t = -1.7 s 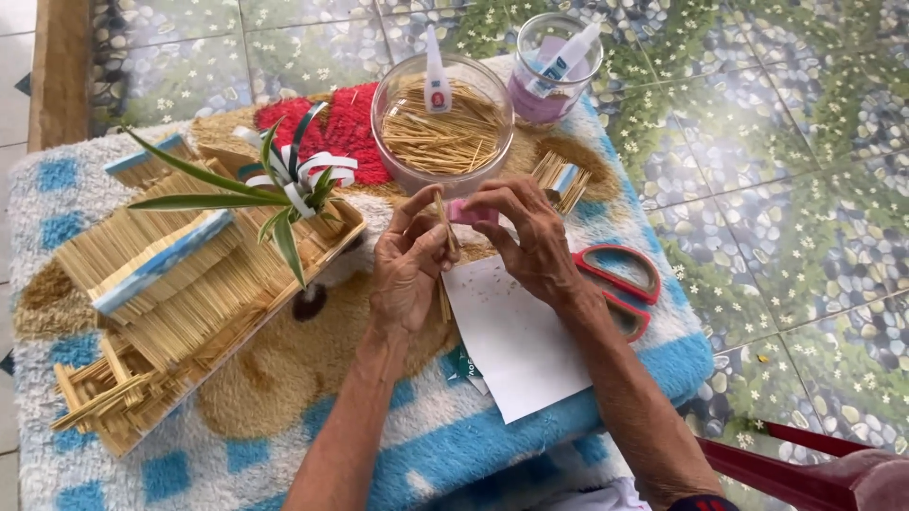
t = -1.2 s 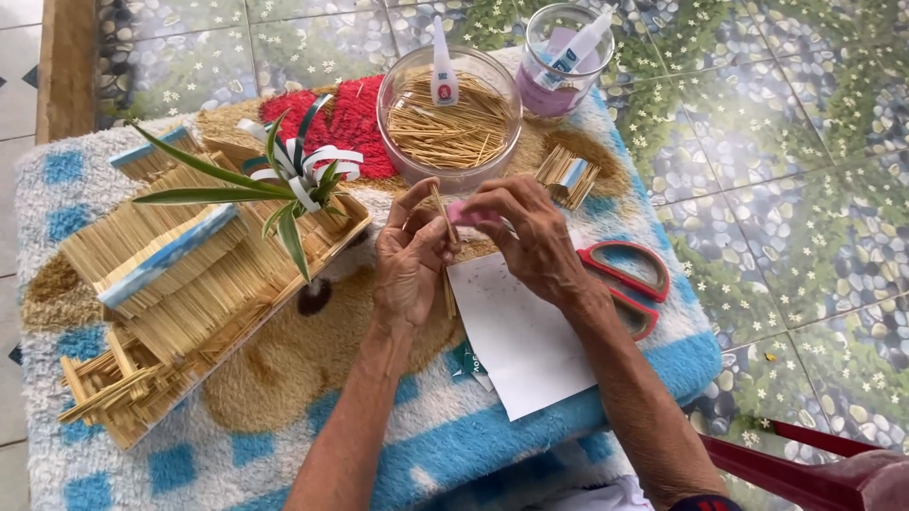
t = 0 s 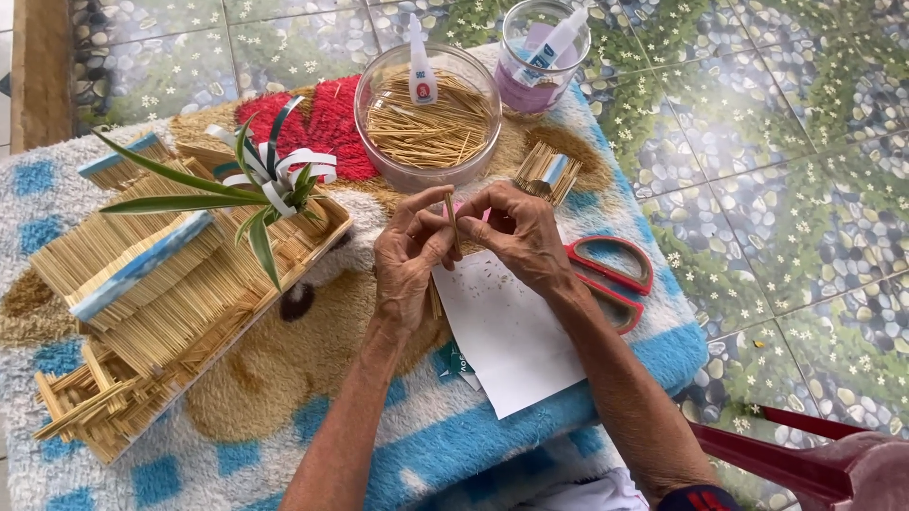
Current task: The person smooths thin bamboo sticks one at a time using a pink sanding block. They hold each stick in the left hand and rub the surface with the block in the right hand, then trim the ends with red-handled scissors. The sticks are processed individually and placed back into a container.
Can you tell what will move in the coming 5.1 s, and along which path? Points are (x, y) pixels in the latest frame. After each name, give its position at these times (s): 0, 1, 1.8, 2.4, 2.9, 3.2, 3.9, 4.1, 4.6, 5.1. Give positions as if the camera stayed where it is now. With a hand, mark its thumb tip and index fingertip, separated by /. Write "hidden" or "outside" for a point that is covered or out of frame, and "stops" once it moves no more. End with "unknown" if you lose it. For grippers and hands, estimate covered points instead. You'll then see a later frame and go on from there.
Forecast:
thin bamboo stick: (452, 221) (462, 225) (475, 229) (456, 216) (448, 205) (456, 210) (464, 215) (455, 209) (461, 224) (449, 217)
left hand: (455, 226)/(446, 189) (463, 231)/(460, 195) (469, 236)/(475, 227) (460, 231)/(459, 227) (451, 224)/(453, 227) (457, 228)/(458, 231) (461, 229)/(459, 228) (452, 223)/(455, 221) (456, 230)/(463, 220) (443, 224)/(444, 214)
right hand: (452, 222)/(457, 216) (468, 218)/(468, 217) (478, 202)/(476, 197) (474, 202)/(471, 192) (451, 224)/(453, 212) (454, 222)/(457, 219) (466, 223)/(467, 219) (479, 198)/(469, 188) (473, 202)/(470, 197) (467, 205)/(465, 196)

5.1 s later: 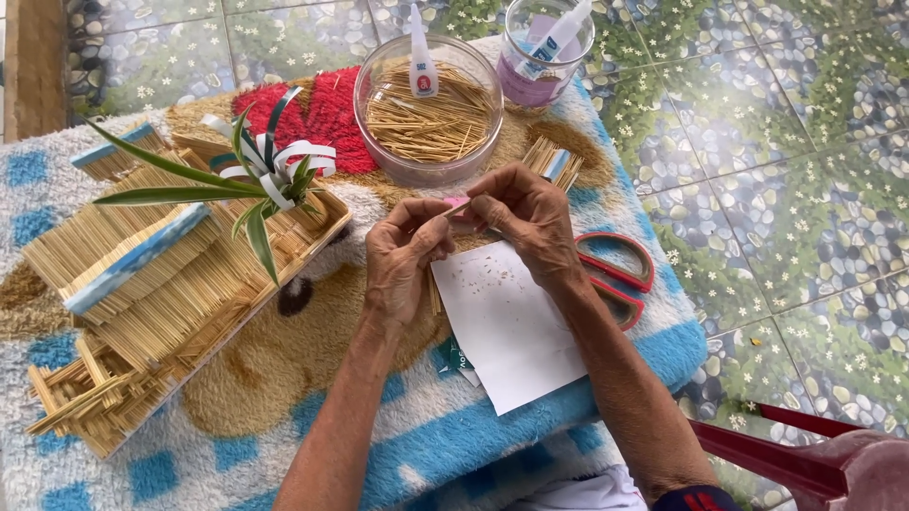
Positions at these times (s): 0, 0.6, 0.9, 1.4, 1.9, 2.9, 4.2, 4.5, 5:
red-handled scissors: (596, 274) (596, 274) (596, 274) (596, 274) (596, 274) (596, 274) (591, 270) (588, 267) (566, 245)
thin bamboo stick: (452, 212) (433, 206) (449, 211) (460, 217) (463, 215) (471, 220) (446, 199) (446, 200) (439, 201)
left hand: (445, 219)/(446, 209) (440, 214)/(440, 210) (462, 222)/(459, 220) (469, 224)/(465, 223) (466, 225)/(461, 227) (473, 229)/(473, 218) (448, 215)/(449, 213) (445, 216)/(448, 206) (429, 214)/(436, 180)
right hand: (470, 200)/(468, 191) (447, 225)/(455, 210) (457, 212)/(457, 203) (463, 215)/(466, 213) (466, 217)/(468, 216) (472, 196)/(468, 189) (530, 260)/(532, 238) (536, 260)/(538, 237) (494, 224)/(486, 199)

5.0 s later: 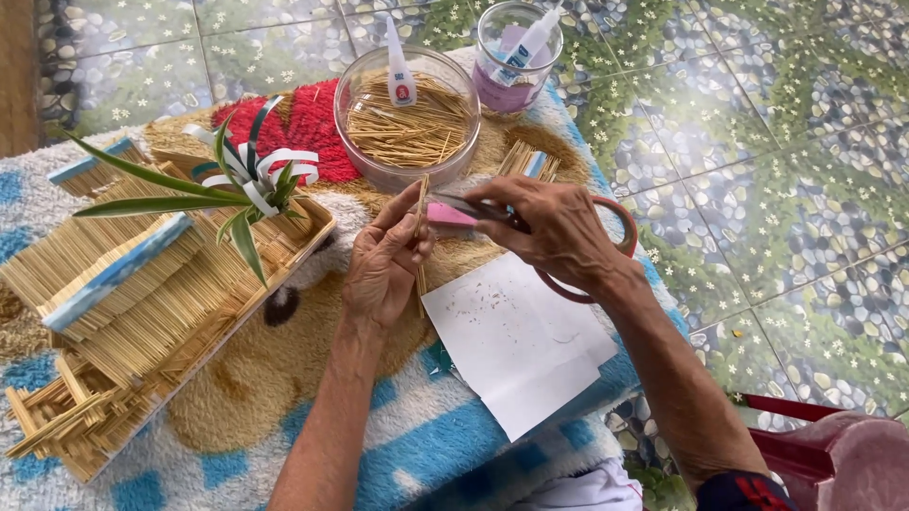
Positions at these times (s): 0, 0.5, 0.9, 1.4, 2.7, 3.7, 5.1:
red-handled scissors: (547, 234) (554, 209) (566, 211) (527, 264) (530, 232) (588, 242) (597, 256)
white paper sheet: (518, 341) (518, 341) (518, 341) (518, 341) (518, 341) (518, 341) (487, 359)
thin bamboo stick: (422, 203) (421, 205) (429, 208) (411, 194) (407, 195) (405, 198) (396, 196)
right hand: (477, 221)/(468, 197) (470, 210)/(465, 192) (477, 211)/(474, 199) (471, 225)/(466, 204) (426, 221)/(441, 225) (494, 260)/(501, 237) (440, 288)/(440, 284)

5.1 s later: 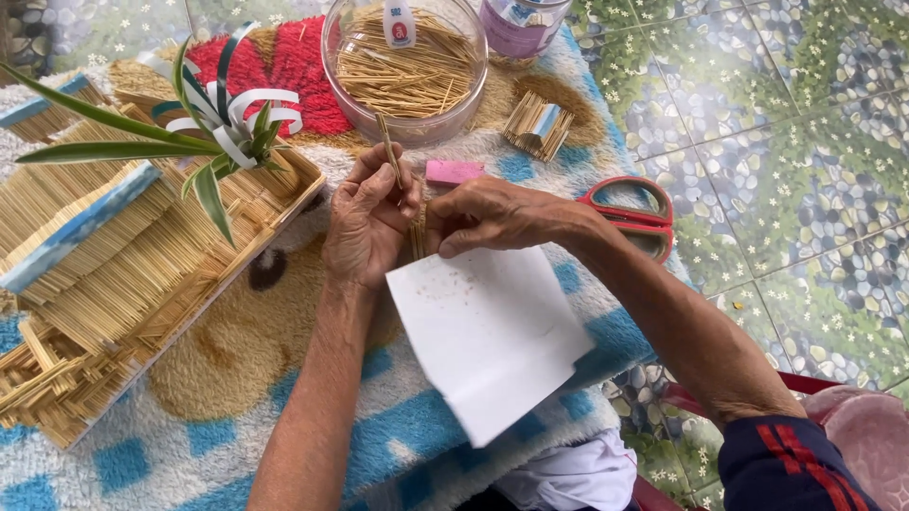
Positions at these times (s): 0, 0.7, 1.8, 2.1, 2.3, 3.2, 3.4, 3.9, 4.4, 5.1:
white paper sheet: (487, 334) (495, 295) outside (570, 221) (596, 319) (500, 299) stops
thin bamboo stick: (389, 150) (391, 147) (399, 151) (386, 156) (389, 153) (395, 146) (387, 141) (384, 143) (383, 142) (407, 152)
left hand: (391, 167)/(398, 145) (394, 167)/(399, 146) (400, 171)/(403, 152) (388, 172)/(390, 155) (391, 169)/(394, 150) (401, 162)/(404, 145) (388, 156)/(386, 145) (385, 155)/(382, 145) (379, 159)/(376, 150) (394, 169)/(396, 160)
right hand: (438, 254)/(437, 250) (503, 214)/(493, 215) outside (638, 125)/(619, 127) (578, 221)/(556, 218) (443, 213)/(438, 214) (424, 216)/(408, 228) (410, 226)/(405, 229) (425, 200)/(420, 198) (462, 172)/(464, 166)

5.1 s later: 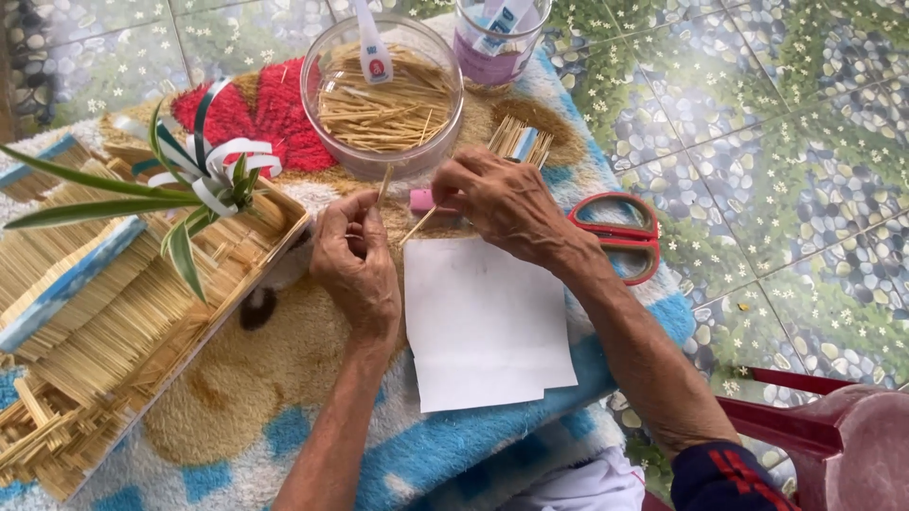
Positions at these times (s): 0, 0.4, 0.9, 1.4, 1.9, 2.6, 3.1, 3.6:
pink sanding block: (425, 202) (425, 202) (425, 202) (425, 202) (443, 194) (433, 197) (439, 199) (450, 199)
thin bamboo stick: (418, 226) (430, 200) (431, 199) (437, 207) (403, 191) (419, 203) stops
left hand: (371, 205)/(373, 196) (405, 205)/(405, 198) (416, 209)/(416, 210) (433, 216)/(427, 215) (406, 207)/(403, 197) (413, 213)/(414, 198) stops
right hand: (439, 203)/(441, 197) (448, 194)/(452, 190) (443, 196)/(450, 184) (443, 190)/(439, 188) (447, 206)/(447, 188) (427, 196)/(421, 187) (430, 186)/(427, 193) (438, 191)/(433, 184)

